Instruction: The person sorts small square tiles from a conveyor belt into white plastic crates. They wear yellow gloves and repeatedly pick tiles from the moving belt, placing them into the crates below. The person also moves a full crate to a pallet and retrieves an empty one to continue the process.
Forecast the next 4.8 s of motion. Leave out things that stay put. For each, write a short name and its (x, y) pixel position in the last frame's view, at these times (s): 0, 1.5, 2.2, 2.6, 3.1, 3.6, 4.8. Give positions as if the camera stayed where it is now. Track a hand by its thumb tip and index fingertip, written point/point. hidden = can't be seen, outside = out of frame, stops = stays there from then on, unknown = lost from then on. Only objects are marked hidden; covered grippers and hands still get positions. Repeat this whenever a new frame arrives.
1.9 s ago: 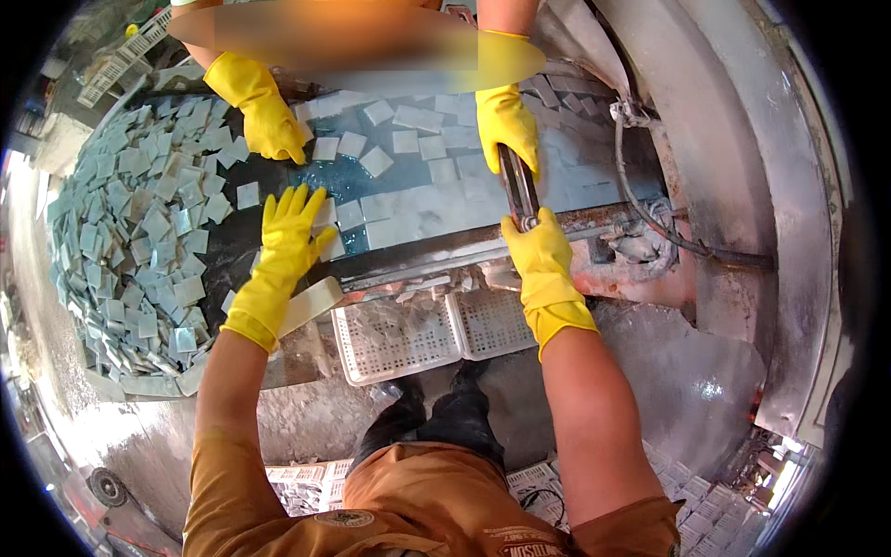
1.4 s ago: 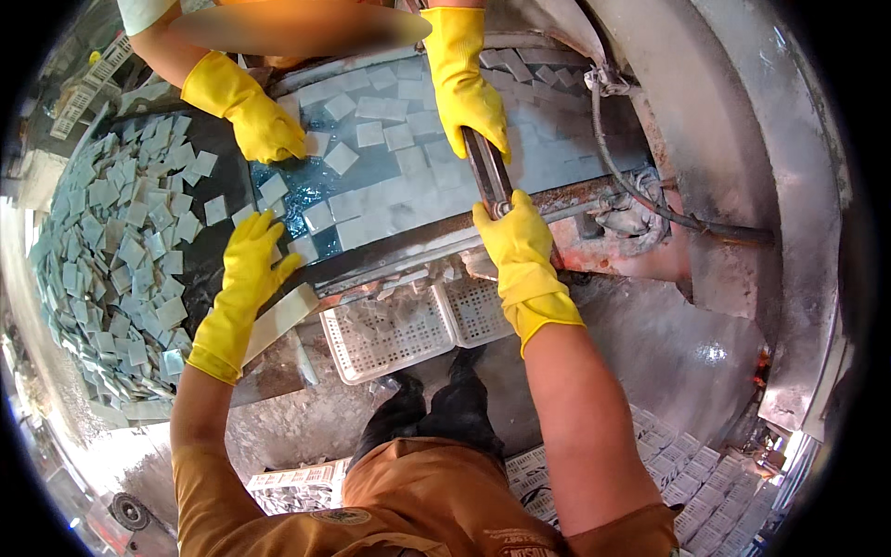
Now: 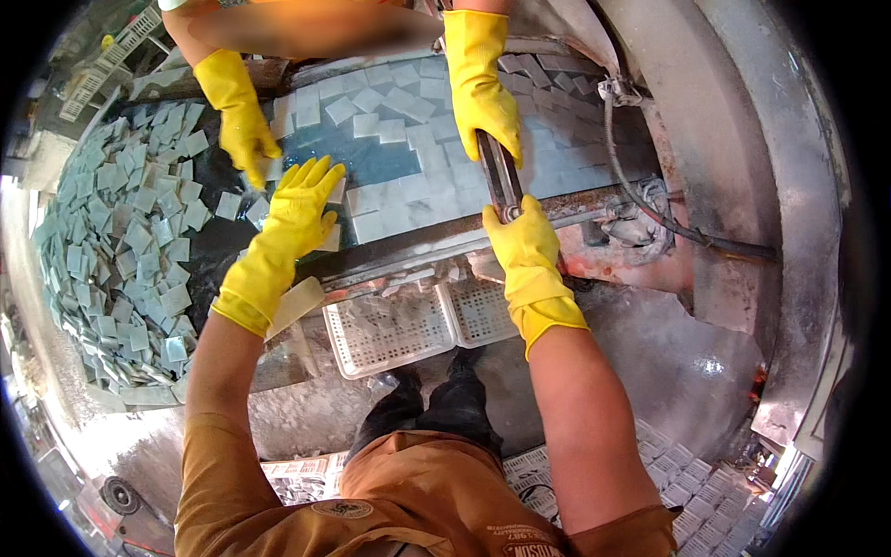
small pale square tile: hidden (279, 240) (279, 240) (297, 244) (344, 233) stops
small pale square tile: (259, 213) (259, 213) (265, 210) (298, 220) (335, 207) (343, 208) (343, 208)
left hand: (331, 213)/(336, 173) (375, 246)/(359, 206) (282, 254)/(264, 203) (300, 255)/(300, 204) (356, 244)/(357, 195) (289, 250)/(269, 209) (259, 262)/(230, 235)

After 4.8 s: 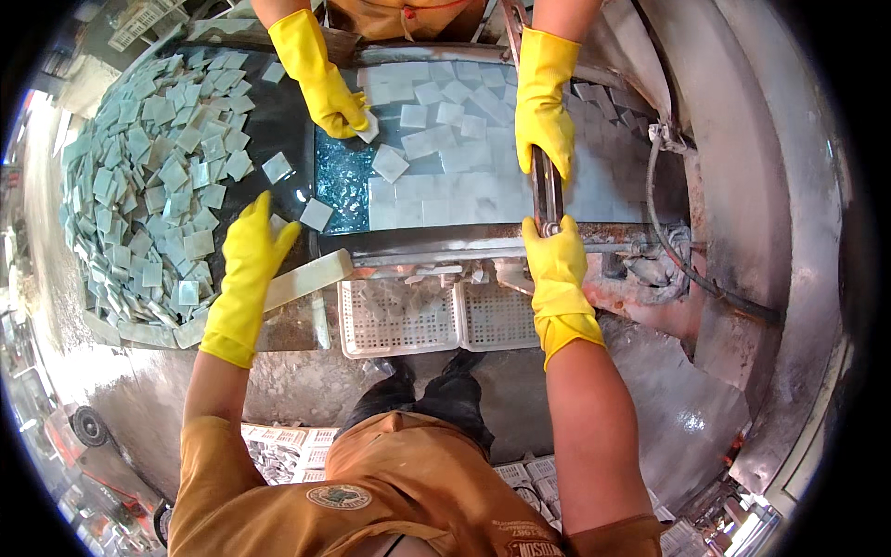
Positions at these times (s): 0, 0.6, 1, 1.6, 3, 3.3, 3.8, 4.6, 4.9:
small pale square tile: (277, 167) (277, 167) (277, 167) (277, 167) (277, 167) (315, 192) (343, 195) (351, 191) (355, 197)
small pale square tile: (316, 214) (316, 214) (340, 207) (373, 216) (370, 219) (370, 219) hidden hidden hidden
small pale square tile: (278, 226) (298, 199) (325, 188) (365, 188) (370, 193) (370, 193) hidden hidden hidden
small pale square tile: hidden hidden hidden hidden (291, 204) (328, 211) (345, 221) (359, 218) (359, 218)
left hand: (290, 226)/(265, 194) (300, 221)/(282, 182) (326, 226)/(323, 175) (368, 230)/(381, 195) (281, 214)/(256, 154) (318, 225)/(302, 188) (346, 221)/(342, 185) (346, 195)/(344, 184) (347, 203)/(339, 197)

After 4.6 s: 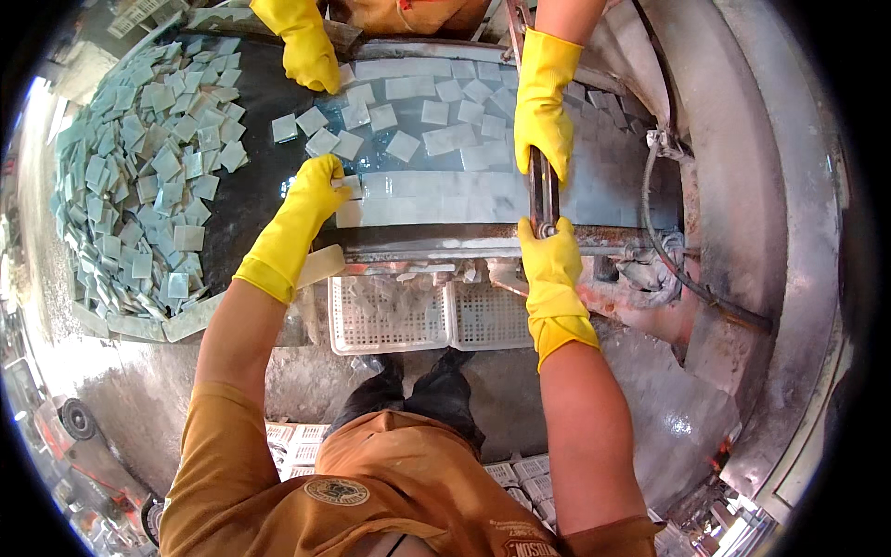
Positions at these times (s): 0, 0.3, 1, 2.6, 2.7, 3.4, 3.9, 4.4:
small pale square tile: (348, 185) (352, 191) (367, 263) hidden hidden hidden hidden hidden
small pale square tile: hidden hidden hidden (309, 167) (309, 167) (353, 186) (369, 185) (369, 185)
left hand: (342, 189)/(340, 177) (343, 197)/(335, 191) (337, 252)/(336, 222) (311, 185)/(292, 157) (314, 184)/(298, 156) (334, 189)/(347, 165) (335, 172)/(337, 144) (212, 184)/(182, 171)

